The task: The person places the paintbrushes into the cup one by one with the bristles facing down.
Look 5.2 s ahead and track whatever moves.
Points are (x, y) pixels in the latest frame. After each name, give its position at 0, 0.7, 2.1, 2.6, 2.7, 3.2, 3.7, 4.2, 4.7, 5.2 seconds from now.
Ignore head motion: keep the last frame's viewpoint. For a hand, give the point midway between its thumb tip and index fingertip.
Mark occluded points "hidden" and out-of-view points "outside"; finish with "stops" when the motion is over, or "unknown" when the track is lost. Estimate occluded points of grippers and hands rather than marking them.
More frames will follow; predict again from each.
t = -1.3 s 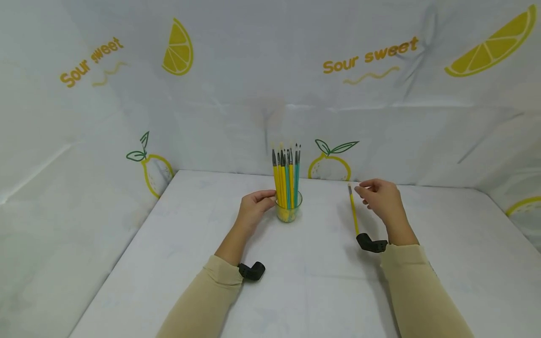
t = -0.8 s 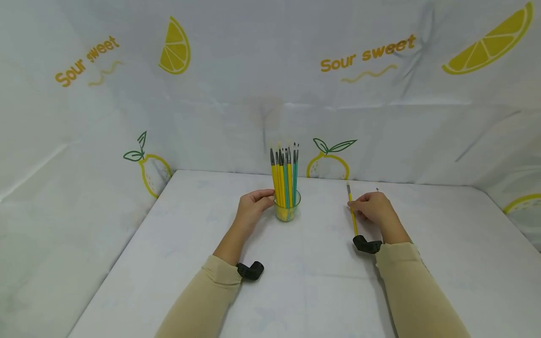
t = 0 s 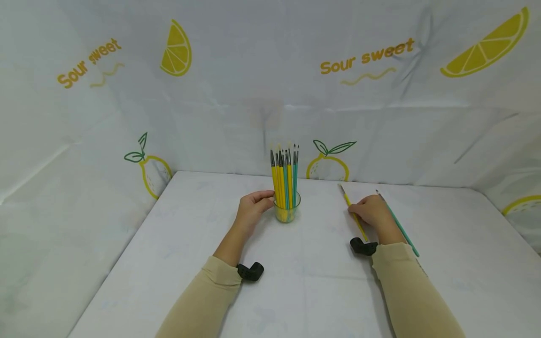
yellow paintbrush: (354, 214) (349, 193) (341, 181) (328, 168) (322, 166) (301, 177) (295, 182) stops
right hand: (360, 212) (357, 192) (344, 184) (332, 170) (326, 169) (306, 178) (301, 186) (298, 190) (298, 190) (305, 187)

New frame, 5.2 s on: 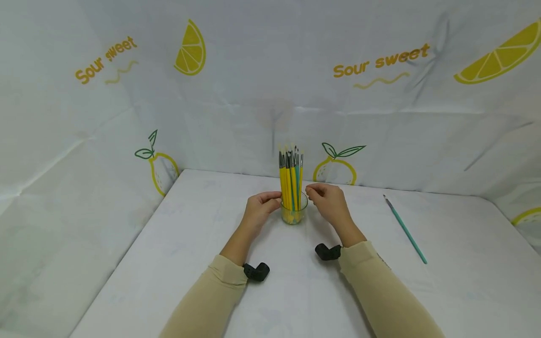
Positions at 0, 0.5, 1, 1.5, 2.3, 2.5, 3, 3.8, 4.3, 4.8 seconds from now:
teal paintbrush: (405, 229) (405, 229) (405, 229) (406, 230) (405, 230) (405, 230) (379, 197) (325, 161) (310, 173) (304, 182)
right hand: (313, 189) (354, 184) (403, 212) (413, 229) (412, 232) (411, 232) (384, 200) (328, 166) (313, 177) (308, 183)

